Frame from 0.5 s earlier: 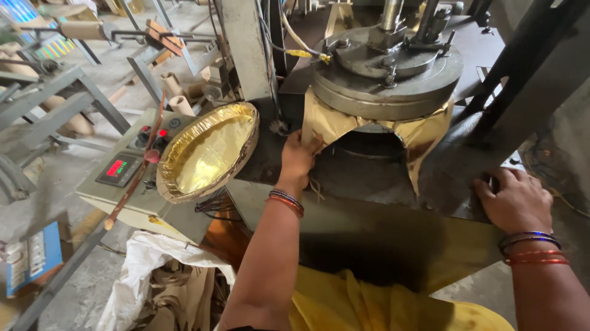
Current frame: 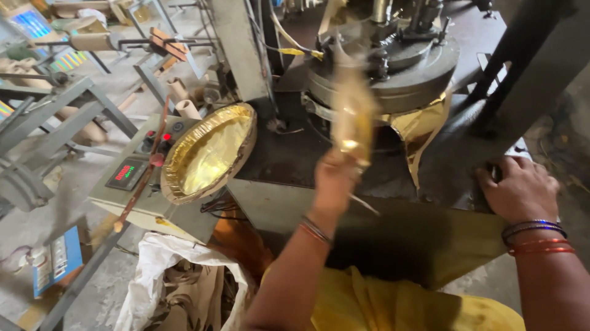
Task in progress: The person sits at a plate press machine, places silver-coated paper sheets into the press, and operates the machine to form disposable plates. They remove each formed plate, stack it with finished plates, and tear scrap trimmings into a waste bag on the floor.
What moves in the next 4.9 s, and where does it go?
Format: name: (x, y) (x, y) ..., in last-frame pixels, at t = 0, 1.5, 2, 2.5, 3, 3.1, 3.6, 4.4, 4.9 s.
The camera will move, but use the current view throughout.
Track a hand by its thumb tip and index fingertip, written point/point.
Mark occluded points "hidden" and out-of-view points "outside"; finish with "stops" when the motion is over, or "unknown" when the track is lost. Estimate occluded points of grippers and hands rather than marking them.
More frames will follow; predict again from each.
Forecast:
gold-coated paper scrap: (352, 115) (109, 312) hidden hidden hidden hidden hidden hidden hidden
gold foil paper plate: hidden hidden hidden hidden (385, 95) (385, 95) (389, 79) hidden hidden
brown paper strip: hidden hidden hidden hidden hidden hidden hidden (358, 282) (356, 296)
left hand: (351, 151)/(351, 145) (143, 313)/(125, 314) (249, 290)/(229, 270) (294, 216)/(298, 200) (363, 153)/(364, 125) (371, 139)/(368, 110) (362, 115)/(358, 100) (321, 284)/(308, 251) (347, 292)/(338, 273)

